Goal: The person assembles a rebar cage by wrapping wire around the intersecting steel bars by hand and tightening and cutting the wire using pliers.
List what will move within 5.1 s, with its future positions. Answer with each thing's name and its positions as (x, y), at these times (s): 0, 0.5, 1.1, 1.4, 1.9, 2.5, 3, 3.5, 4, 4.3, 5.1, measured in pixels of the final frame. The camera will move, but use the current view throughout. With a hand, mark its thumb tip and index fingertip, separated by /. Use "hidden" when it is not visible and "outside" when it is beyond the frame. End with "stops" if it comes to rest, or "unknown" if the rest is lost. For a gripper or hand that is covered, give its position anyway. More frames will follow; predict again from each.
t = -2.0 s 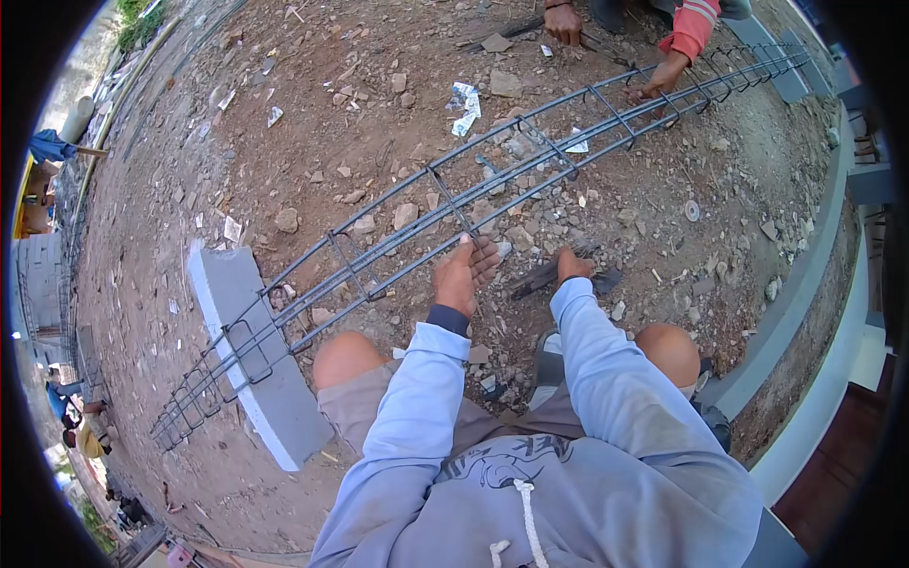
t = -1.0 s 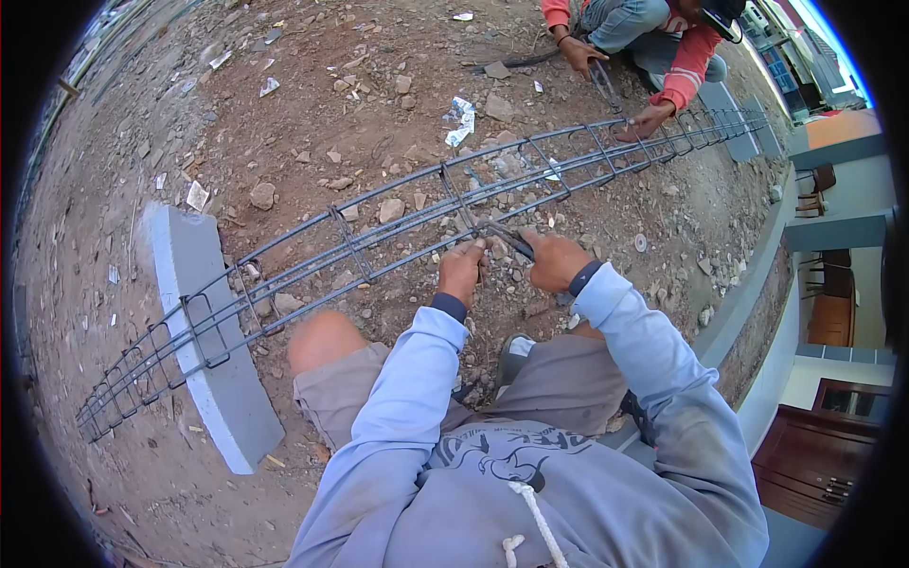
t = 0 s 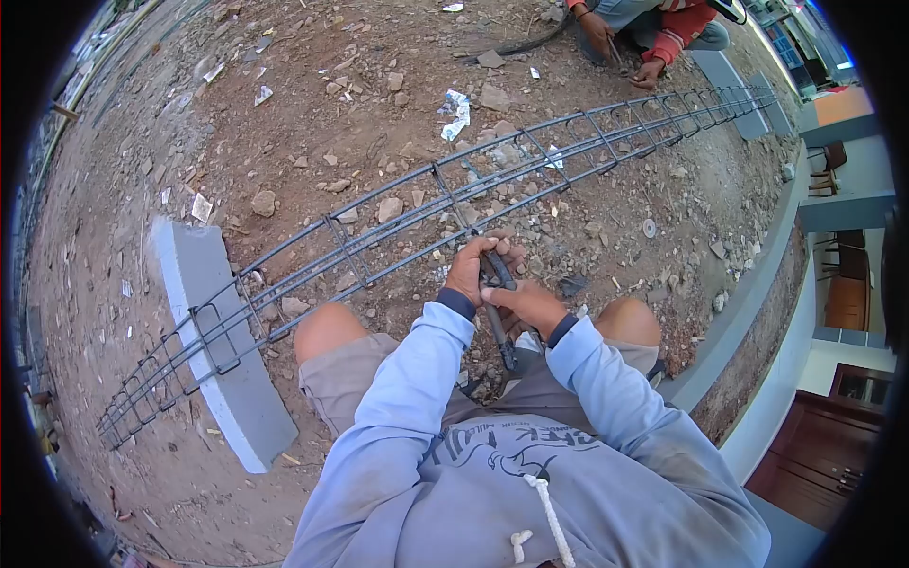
dark metal pliers: (496, 281) (505, 265) (522, 275) (522, 275) (520, 283) (532, 251) (528, 267) (541, 257) (539, 269) (526, 271) (514, 279)
left hand: (491, 240)/(506, 233) (493, 227)/(504, 243) (499, 230)/(513, 236) (495, 230)/(506, 240) (491, 229)/(518, 235) (495, 213)/(517, 224) (492, 228)/(513, 227) (493, 214)/(510, 226) (499, 228)/(520, 238) (500, 228)/(510, 237) (493, 232)/(500, 242)
right hand: (491, 294)/(495, 304) (526, 322)/(536, 304) (530, 327)/(562, 273) (554, 316)/(561, 286) (531, 312)/(527, 326) (564, 272)/(572, 253) (532, 305)/(544, 316) (565, 278)/(579, 253) (533, 296)/(548, 307) (534, 310)/(558, 285) (520, 318)/(538, 297)

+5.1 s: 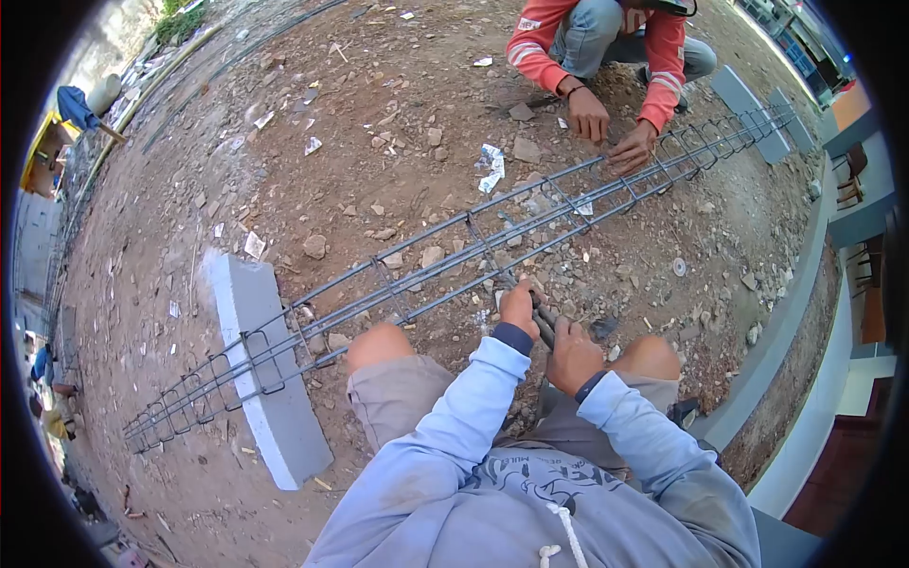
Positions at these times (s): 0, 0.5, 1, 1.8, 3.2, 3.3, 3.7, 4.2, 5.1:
dark metal pliers: (543, 318) (535, 323) (536, 315) (536, 305) (633, 240) (631, 259) (644, 256) stops
thin tie wire: hidden hidden hidden hidden hidden hidden (609, 258) (600, 277) (585, 243)
left hand: (524, 276)/(531, 286) (522, 278)/(532, 281) (509, 271)/(525, 285) (507, 265)/(521, 271) (541, 236)/(546, 236) (549, 240)/(553, 240) (596, 233)/(597, 232) (592, 224)/(574, 221) (583, 229)/(565, 236)
right hand: (548, 354)/(565, 334) (535, 341)/(528, 354) (531, 346)/(527, 354) (531, 341)/(531, 345) (667, 280)/(662, 269) (656, 290)/(653, 287) (625, 268)/(616, 261) (610, 287)/(601, 285) (595, 260)/(588, 251)

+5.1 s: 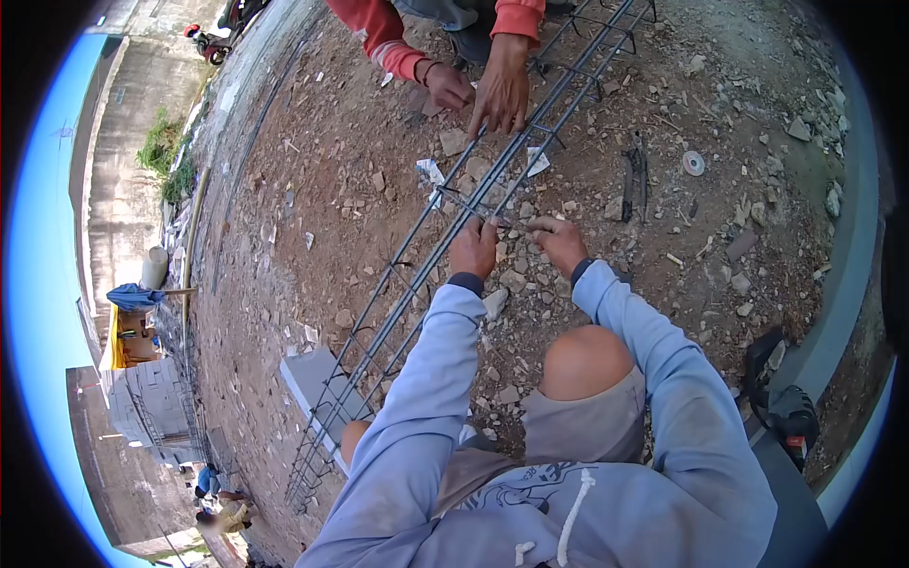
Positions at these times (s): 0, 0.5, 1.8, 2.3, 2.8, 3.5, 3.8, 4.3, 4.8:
thin tie wire: (511, 227) (494, 221) (494, 223) (497, 220) (485, 223) stops
left hand: (492, 220)/(484, 234) (491, 228)/(473, 211) (485, 234)/(489, 218) (490, 218)/(492, 222) (492, 243)/(487, 236) (493, 228)/(486, 224) (486, 241)/(486, 232) (480, 223)/(476, 211) (476, 225)/(468, 210)
right hand: (537, 237)/(527, 229) (513, 224)/(504, 220) (508, 229)/(512, 225) (506, 230)/(514, 227) (498, 231)/(507, 222) (492, 227)/(499, 226) (488, 217)/(494, 217) (497, 223)/(507, 232) (496, 219)/(510, 233)

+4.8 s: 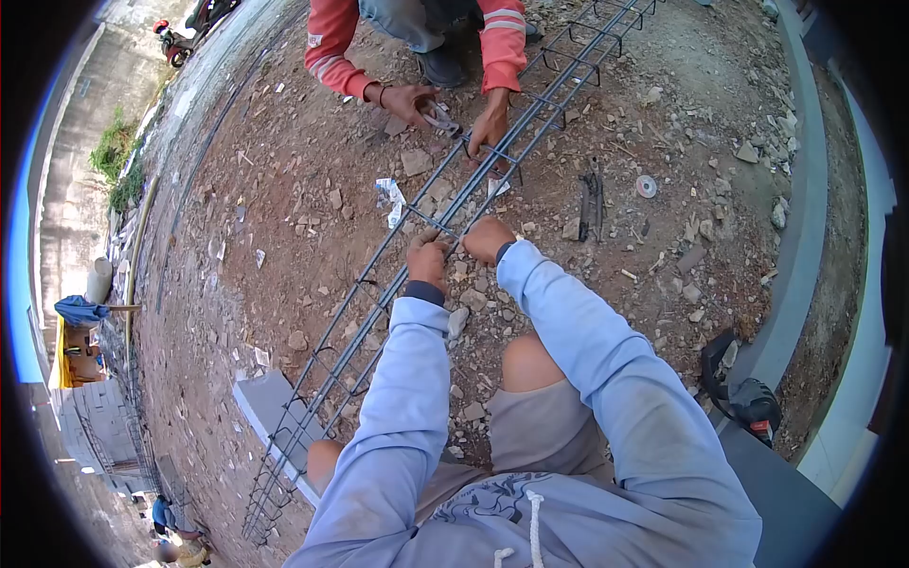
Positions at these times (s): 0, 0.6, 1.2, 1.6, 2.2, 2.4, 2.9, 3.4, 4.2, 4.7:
dark metal pliers: (591, 200) (591, 200) (591, 200) (591, 200) (591, 200) (591, 200) (591, 200) (591, 200) (595, 206) (574, 269)
thin tie wire: (454, 243) (459, 245) (470, 249) (469, 250) (465, 252) (469, 252) (465, 232) (477, 251) hidden hidden
left hand: (445, 244)/(436, 229) (445, 254)/(438, 234) (445, 245)/(442, 239) (456, 236)/(455, 243) (460, 238)/(459, 247) (462, 239)/(460, 248) (458, 237)/(458, 245) (457, 244)/(454, 250) (449, 239)/(466, 249) (463, 239)/(474, 252)
right hand: (465, 238)/(477, 252) (470, 239)/(478, 252) (491, 260)/(490, 269) (493, 275)/(490, 271) (478, 281)/(485, 281) (476, 284)/(485, 287) (481, 224)/(482, 221) (499, 252)/(500, 262) (592, 209)/(594, 212) (563, 290)/(563, 286)

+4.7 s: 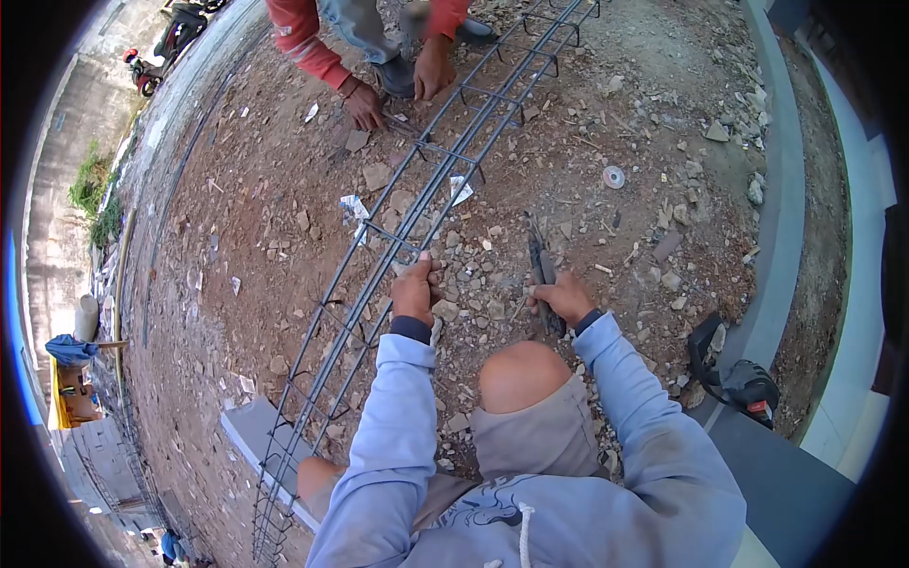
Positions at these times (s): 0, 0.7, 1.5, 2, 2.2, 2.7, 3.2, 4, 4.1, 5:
dark metal pliers: (543, 270) (457, 264) (457, 272) (467, 297) (471, 303) (484, 274) (477, 296) (486, 285) stops
left hand: (424, 251)/(436, 263) (426, 269)/(435, 263) (430, 270)/(431, 258) (427, 263)/(443, 264) (445, 253)/(461, 244) (455, 238)/(465, 243) (451, 249)/(466, 251) (447, 247)/(469, 247) (446, 245)/(464, 244) (451, 242)/(461, 242)
right hand: (532, 292)/(532, 288) (496, 280)/(479, 238) (494, 277)/(484, 244) (482, 313)/(493, 305) (473, 314)/(481, 325) (523, 289)/(523, 258) (493, 310)/(506, 326) (508, 303)/(523, 313) (504, 305)/(523, 314) (499, 312)/(515, 317)

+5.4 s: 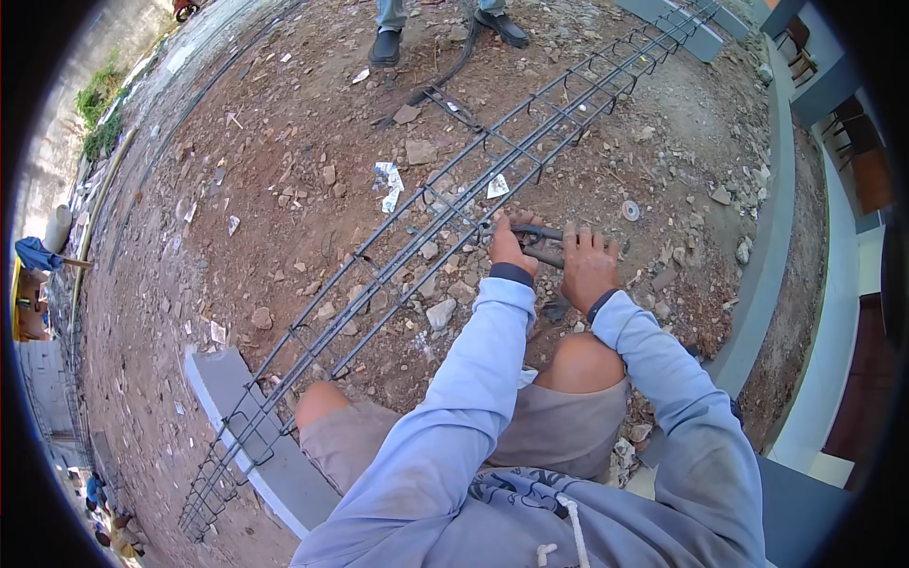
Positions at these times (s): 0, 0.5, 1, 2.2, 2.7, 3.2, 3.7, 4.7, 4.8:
dark metal pliers: (540, 243) (542, 262) (542, 242) (541, 244) (542, 256) (543, 244) (539, 263) (543, 258) (545, 253)
right hand: (572, 263)/(575, 235) (551, 280)/(560, 293) (573, 258)/(581, 222) (577, 262)/(573, 237) (557, 277)/(568, 287) (579, 256)/(579, 236) (550, 284)/(562, 292) (558, 283)/(573, 260) (561, 275)/(575, 254)

